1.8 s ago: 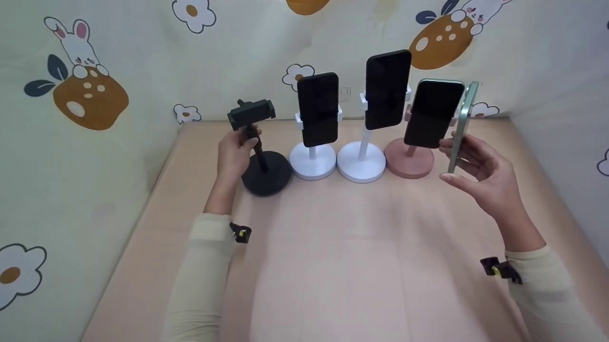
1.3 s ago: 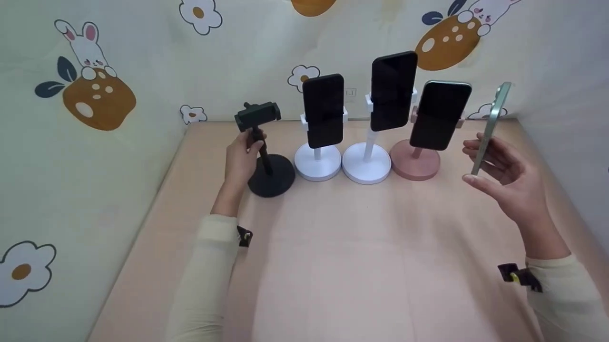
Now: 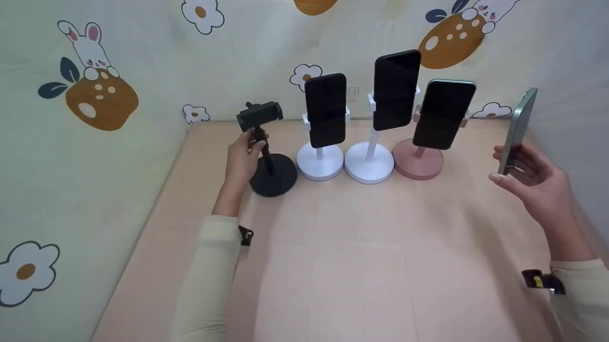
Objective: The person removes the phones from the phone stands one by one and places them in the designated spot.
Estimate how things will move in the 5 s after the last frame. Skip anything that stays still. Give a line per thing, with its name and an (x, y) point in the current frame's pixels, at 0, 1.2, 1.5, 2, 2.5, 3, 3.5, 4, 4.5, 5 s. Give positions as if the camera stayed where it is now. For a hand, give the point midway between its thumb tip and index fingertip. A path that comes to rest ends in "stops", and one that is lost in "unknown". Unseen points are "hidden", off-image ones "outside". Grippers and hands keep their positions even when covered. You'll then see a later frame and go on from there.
phone with light green edges: (517, 132) (495, 145) (486, 153) (485, 167) (489, 171) stops
right hand: (495, 162) (489, 171) (484, 179) (488, 196) (494, 197) (492, 197) (493, 200) (493, 202) (492, 204) (493, 187)

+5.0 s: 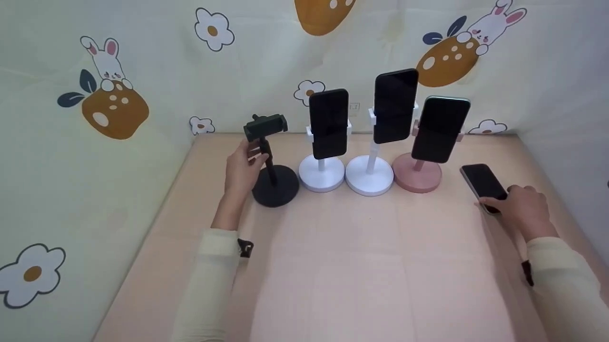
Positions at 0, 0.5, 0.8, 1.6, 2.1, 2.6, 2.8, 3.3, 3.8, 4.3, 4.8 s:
left hand: (261, 149) (265, 160) (279, 164) (308, 158) (317, 151) (317, 146) (317, 146) (315, 147) (313, 147) stops
right hand: (491, 201) (491, 187) (485, 185) (460, 187) (447, 189) (437, 191) (434, 191) (430, 192) (427, 193) unknown

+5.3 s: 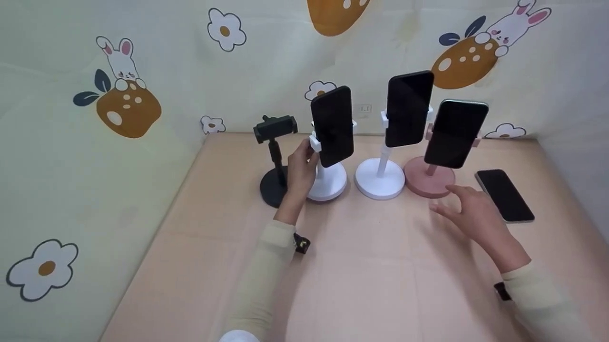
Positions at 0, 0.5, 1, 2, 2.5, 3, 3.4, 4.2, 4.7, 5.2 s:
black phone: (333, 126) (339, 131) (349, 134) (376, 155) stops
short white phone stand: (323, 168) (322, 171) (327, 174) (341, 190) (342, 192) stops
left hand: (316, 148) (318, 154) (325, 161) (341, 183) (342, 185) (343, 186) (343, 186) (330, 172) (364, 175) (369, 177)
right hand: (435, 199) (434, 201) (432, 201) (420, 198) (411, 197) (391, 189) (382, 179) (373, 177) stops

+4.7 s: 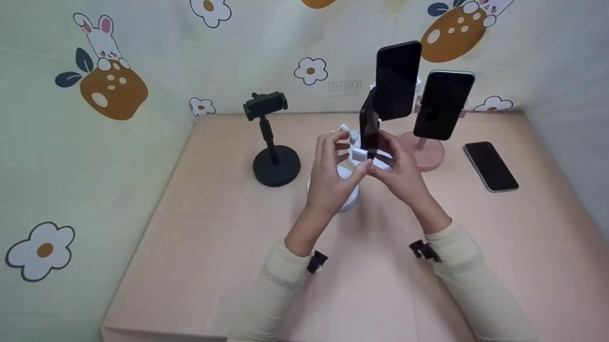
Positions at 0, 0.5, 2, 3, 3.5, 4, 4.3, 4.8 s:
left hand: (354, 148) (359, 150) (356, 155) (355, 156) stops

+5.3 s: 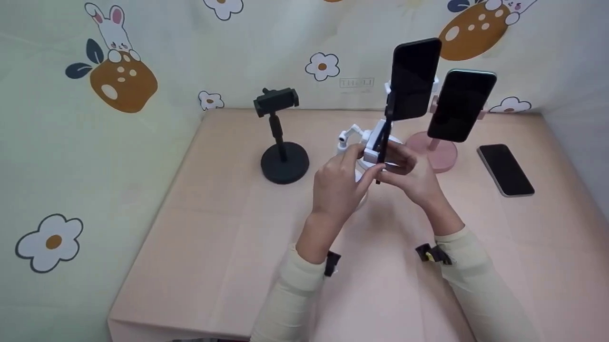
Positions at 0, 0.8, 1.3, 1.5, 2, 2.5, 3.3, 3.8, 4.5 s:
black phone: (385, 138) (388, 139) (391, 139) (393, 140) (397, 139) (400, 141) (422, 147) (432, 145) (444, 148)
short white phone stand: (344, 164) (344, 165) (343, 167) (343, 167) (343, 167) (343, 168) (340, 158) (333, 151) (334, 147)
left hand: (370, 160) (353, 150) (339, 153) (341, 157) (343, 157) (342, 157) (338, 146) (333, 140) (330, 132)
right hand: (376, 158) (379, 160) (381, 161) (382, 161) (385, 161) (388, 164) (411, 170) (419, 168) (427, 170)

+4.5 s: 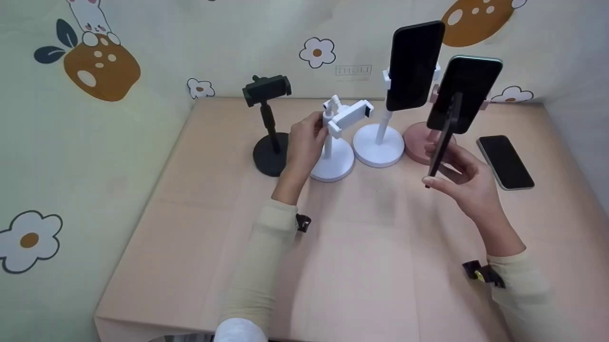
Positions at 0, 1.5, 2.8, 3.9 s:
black phone: (444, 140) (481, 146) (514, 147) (532, 160)
right hand: (426, 163) (464, 168) (497, 169) (530, 180)

